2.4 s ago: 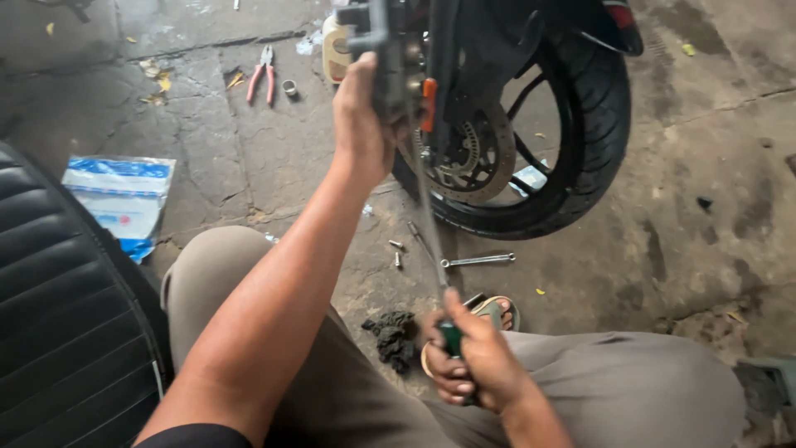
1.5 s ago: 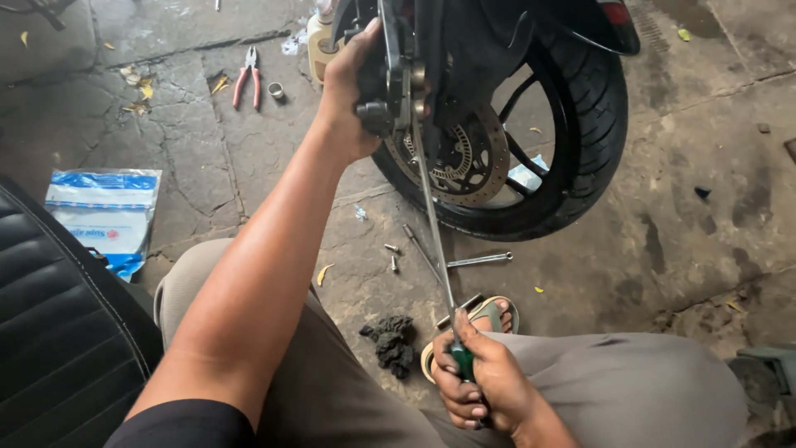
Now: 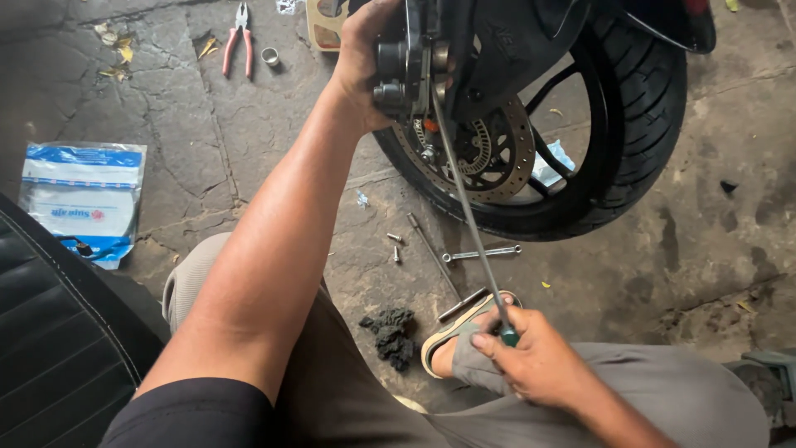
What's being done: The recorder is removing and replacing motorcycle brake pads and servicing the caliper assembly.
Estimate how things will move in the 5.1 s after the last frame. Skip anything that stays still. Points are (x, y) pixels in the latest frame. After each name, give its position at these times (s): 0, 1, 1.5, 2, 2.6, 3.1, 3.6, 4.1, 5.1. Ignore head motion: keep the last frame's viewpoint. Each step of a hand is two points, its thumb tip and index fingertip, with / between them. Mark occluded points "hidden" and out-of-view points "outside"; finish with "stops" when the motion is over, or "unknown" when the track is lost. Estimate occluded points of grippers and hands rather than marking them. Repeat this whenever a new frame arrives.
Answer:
long green-handled screwdriver: (479, 243) (437, 266) (446, 262) (448, 251) (460, 241) (457, 268) (460, 261) (469, 263) (459, 268)
black brake caliper: (408, 65) (425, 59) (430, 62) (425, 62) (437, 60) (440, 63) (437, 63) (439, 63) (438, 70)
left hand: outside/(441, 24) outside/(454, 27) outside/(451, 35) outside/(452, 32) outside/(464, 38) outside/(473, 33) outside/(468, 27) outside/(466, 25) outside/(464, 32)
right hand: (478, 341)/(480, 335) (417, 372)/(422, 367) (418, 364)/(424, 364) (422, 343)/(425, 340) (439, 343)/(448, 339) (447, 386)/(443, 384) (449, 374)/(447, 379) (464, 379)/(460, 382) (437, 371)/(452, 360)

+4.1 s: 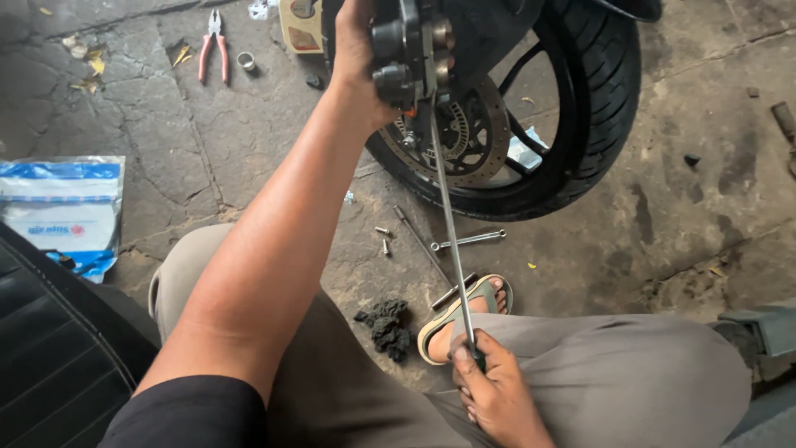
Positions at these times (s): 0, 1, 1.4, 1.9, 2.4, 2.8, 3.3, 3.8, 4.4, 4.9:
long green-handled screwdriver: (453, 239) (443, 237) (458, 239) (455, 243) (455, 255) (428, 245) (373, 321) (366, 323) (366, 313) (354, 276)
black brake caliper: (410, 52) (410, 59) (414, 60) (415, 65) (414, 70) (359, 54) (316, 42) (344, 45) (345, 36) (356, 54)
left hand: outside/(433, 16) outside/(431, 22) outside/(426, 15) outside/(430, 8) (401, 14)/(428, 26) outside (334, 38)/(309, 25) (364, 49)/(333, 35) (356, 37)/(335, 38) (333, 43)/(344, 52)
right hand: (456, 353)/(453, 357) (430, 342)/(444, 332) (453, 368)/(452, 371) (453, 357)/(444, 356) (451, 359)/(444, 365) (436, 349)/(432, 354) (405, 362)/(415, 352) (389, 350)/(397, 352) (391, 327)/(393, 318) (333, 110)/(322, 95)

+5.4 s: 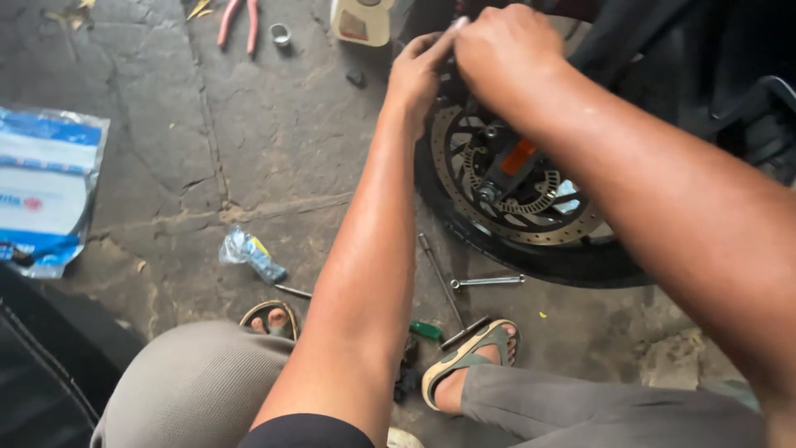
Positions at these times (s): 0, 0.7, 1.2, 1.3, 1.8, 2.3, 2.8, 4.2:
black brake caliper: (450, 62) (473, 38) (466, 28) (466, 27) (478, 61) (480, 49) (493, 57) (463, 55)
left hand: (456, 30)/(454, 37) (457, 40)/(450, 42) (448, 43)/(439, 41) (449, 42)/(441, 42) (472, 36)/(457, 46) (469, 23)/(450, 37) (484, 32)/(474, 28) (455, 28)/(451, 39)
right hand: (479, 51)/(483, 47) (481, 87)/(484, 65) (471, 66)/(479, 52) (473, 68)/(485, 45) (501, 364)/(487, 318) (500, 347)/(484, 298) (504, 363)/(481, 314) (506, 358)/(488, 311)

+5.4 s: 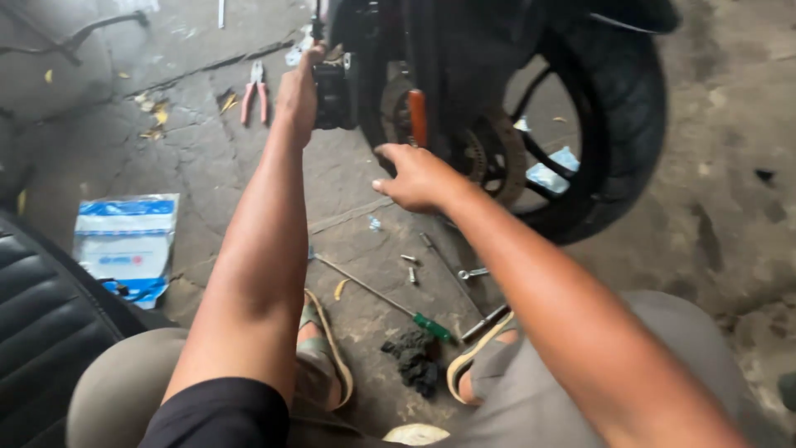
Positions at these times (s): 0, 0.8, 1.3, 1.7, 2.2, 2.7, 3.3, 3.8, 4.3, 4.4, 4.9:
black brake caliper: (333, 90) (339, 73) (334, 50) (344, 48) (340, 58) (333, 38) (330, 45) (327, 58) (318, 64) (314, 70) (328, 76)
left hand: (315, 51)/(326, 78) (301, 16)/(363, 75) (325, 117)/outside (334, 114)/outside (328, 122)/(296, 20) (327, 78)/outside (331, 88)/outside (332, 97)/(260, 13) (341, 94)/(273, 41) (346, 91)/(271, 49) (359, 99)/(287, 69)
right hand: (373, 185)/(377, 155) (344, 134)/(365, 28) (351, 103)/(362, 6) (360, 88)/(369, 11) (343, 95)/(334, 38) (327, 101)/(331, 20) (330, 112)/(324, 30) (329, 97)/(326, 53) (364, 141)/(380, 123) (365, 146)/(379, 124) (358, 165)/(367, 137)

